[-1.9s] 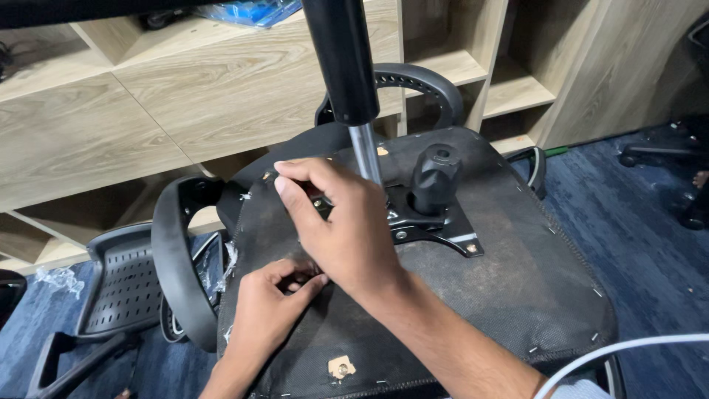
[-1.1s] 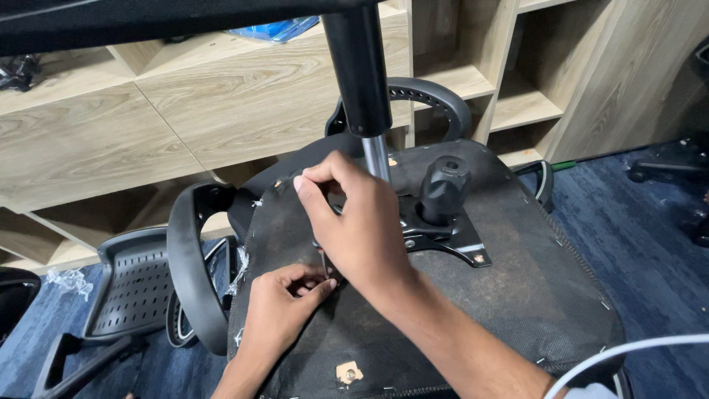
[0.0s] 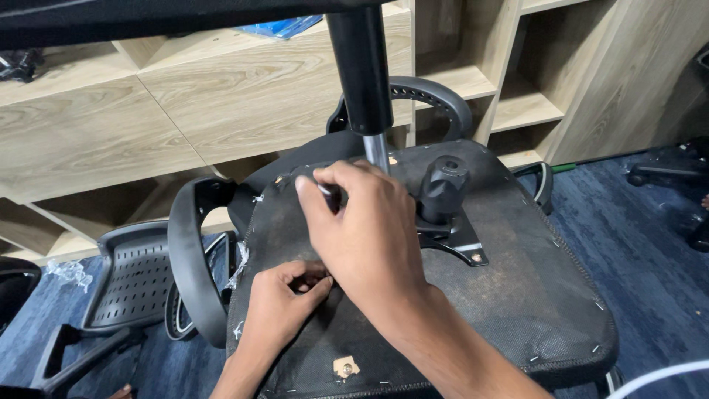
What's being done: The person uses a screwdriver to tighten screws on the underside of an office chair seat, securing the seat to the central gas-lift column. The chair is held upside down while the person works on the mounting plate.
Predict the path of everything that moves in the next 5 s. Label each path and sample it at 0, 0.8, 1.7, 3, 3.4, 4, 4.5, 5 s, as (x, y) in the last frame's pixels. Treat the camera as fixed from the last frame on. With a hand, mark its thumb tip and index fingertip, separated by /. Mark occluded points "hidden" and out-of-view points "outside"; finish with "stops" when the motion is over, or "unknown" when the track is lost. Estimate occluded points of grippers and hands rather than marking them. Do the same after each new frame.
red and black screwdriver: (330, 202) (324, 203) (315, 225) (321, 224) (324, 225) (316, 217) stops
right hand: (306, 187)/(319, 187) (304, 179)/(308, 163) (287, 173)/(311, 177) (302, 180)/(307, 177) (299, 183)/(303, 176) (290, 182)/(296, 165) (283, 199)/(284, 179) (284, 203)/(288, 187)

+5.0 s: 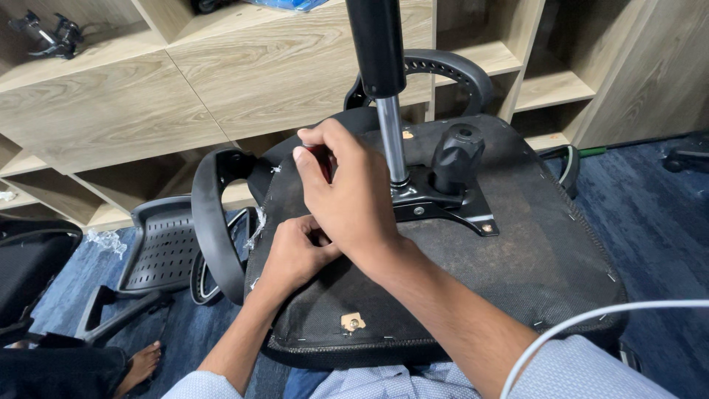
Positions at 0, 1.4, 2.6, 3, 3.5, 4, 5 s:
red and black screwdriver: (327, 168) (326, 168) (340, 173) (349, 173) (463, 162) (520, 183) (437, 190)
left hand: (344, 244)/(332, 243) (345, 245)/(334, 241) (346, 247)/(335, 242) (344, 239)/(346, 232) (342, 242)/(350, 231) (398, 290)/(381, 245) (340, 312)/(343, 292)
right hand: (300, 155)/(305, 141) (299, 157)/(311, 145) (315, 160)/(324, 137) (332, 135)/(338, 110) (462, 94)/(462, 78) (489, 120)/(497, 131) (460, 109)/(417, 125)

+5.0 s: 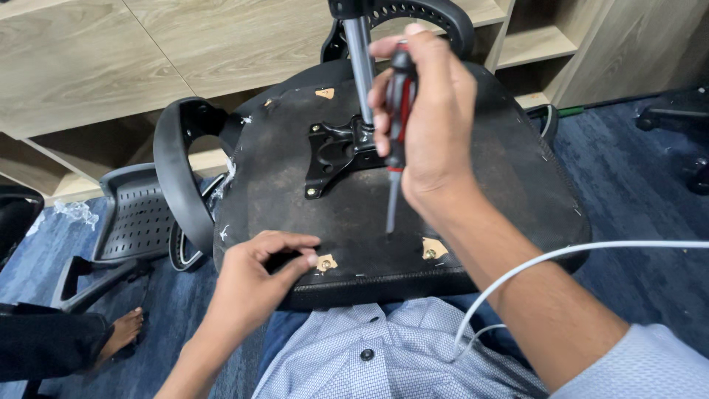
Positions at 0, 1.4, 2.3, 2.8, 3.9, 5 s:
red and black screwdriver: (398, 127) (278, 177) (283, 189) (266, 177) (284, 167) (302, 211)
black office chair: (382, 177) (382, 177) (382, 177) (382, 177) (396, 182) (406, 183)
left hand: (310, 263)/(313, 245) (321, 274)/(319, 260) (320, 278)/(318, 269) (319, 278)/(313, 274) (334, 314)/(326, 244) (334, 273)/(331, 257)
right hand: (417, 33)/(375, 56) (269, 123)/(250, 156) (235, 152)/(235, 150) (224, 180)/(229, 166) (241, 161)/(243, 145) (284, 179)/(272, 162)

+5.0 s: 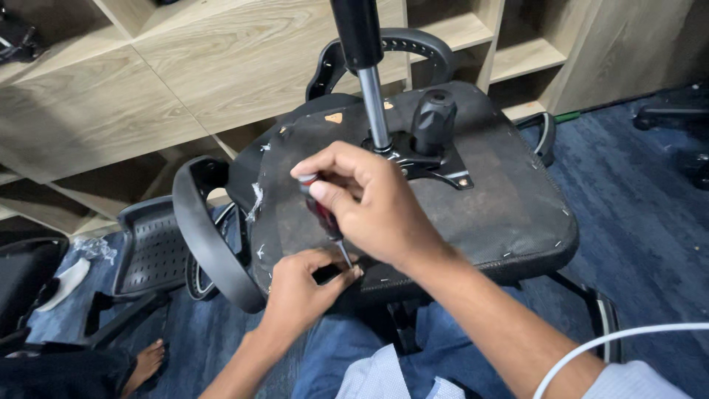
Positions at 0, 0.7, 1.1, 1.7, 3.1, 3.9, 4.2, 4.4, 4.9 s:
red and black screwdriver: (326, 216) (329, 205) (315, 192) (330, 188) (313, 187) (311, 191) (306, 188) (308, 201) (319, 189)
left hand: (354, 274)/(349, 261) (353, 278)/(347, 267) (354, 276)/(349, 257) (356, 278)/(352, 260) (360, 281)/(352, 243) (360, 280)/(356, 252) (360, 270)/(355, 249) (362, 260)/(361, 226) (359, 278)/(355, 257)
right hand: (309, 190)/(297, 177) (294, 183)/(290, 181) (292, 184)/(295, 165) (303, 184)/(303, 170) (281, 181)/(289, 174) (282, 190)/(293, 178) (288, 192)/(290, 173) (266, 199)/(296, 183) (298, 187)/(303, 172)

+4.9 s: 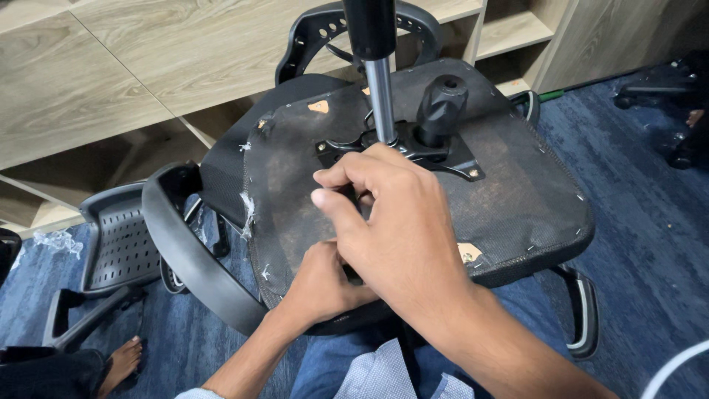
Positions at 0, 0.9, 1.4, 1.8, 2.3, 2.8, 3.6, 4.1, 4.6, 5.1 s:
red and black screwdriver: (349, 199) (351, 227) (352, 224) (366, 210) (360, 203) (323, 193) (315, 202) (326, 211) (318, 215) (329, 225)
black office chair: (417, 177) (417, 177) (417, 177) (417, 177) (414, 180) (413, 187) (400, 183) stops
left hand: (382, 287)/(373, 262) (372, 282)/(366, 260) (353, 267)/(358, 243) (244, 197)/(218, 182) (194, 211)/(171, 205) (200, 203)/(179, 193) (335, 283)/(342, 243) (346, 289)/(351, 280) (348, 289)/(346, 276) (350, 290)/(355, 279)
right hand: (324, 199)/(328, 180) (318, 216)/(326, 194) (323, 207)/(331, 190) (339, 197)/(344, 179) (329, 189)/(335, 179) (300, 182)/(297, 163) (289, 178)/(304, 161) (307, 177)/(327, 168) (302, 191)/(317, 180) (316, 201)/(331, 192)

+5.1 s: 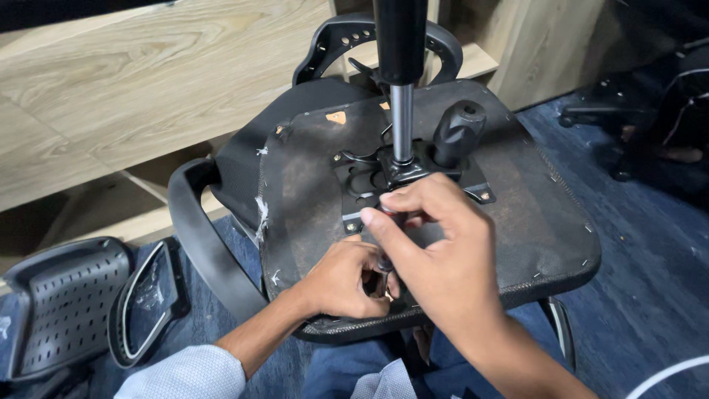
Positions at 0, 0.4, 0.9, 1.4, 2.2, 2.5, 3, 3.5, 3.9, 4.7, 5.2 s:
red and black screwdriver: (388, 238) (385, 243) (354, 225) (366, 242) (379, 230) (380, 232) (382, 230) (382, 240) (383, 245) (380, 242) (380, 234)
left hand: (384, 305)/(387, 293) (387, 309)/(389, 302) (393, 312)/(396, 273) (385, 306)/(383, 291) (386, 308)/(384, 296) (388, 307)/(391, 290) (391, 306)/(392, 281) (393, 307)/(396, 259) (397, 308)/(397, 257) (398, 309)/(398, 252) (394, 306)/(397, 272)
right hand: (374, 216)/(389, 207) (372, 221)/(375, 202) (337, 232)/(339, 212) (356, 226)/(354, 202) (352, 212)/(368, 199) (357, 217)/(371, 199) (358, 215)/(372, 203) (355, 227)/(367, 213) (354, 228)/(370, 211) (355, 231)/(365, 206) (360, 228)/(368, 204)

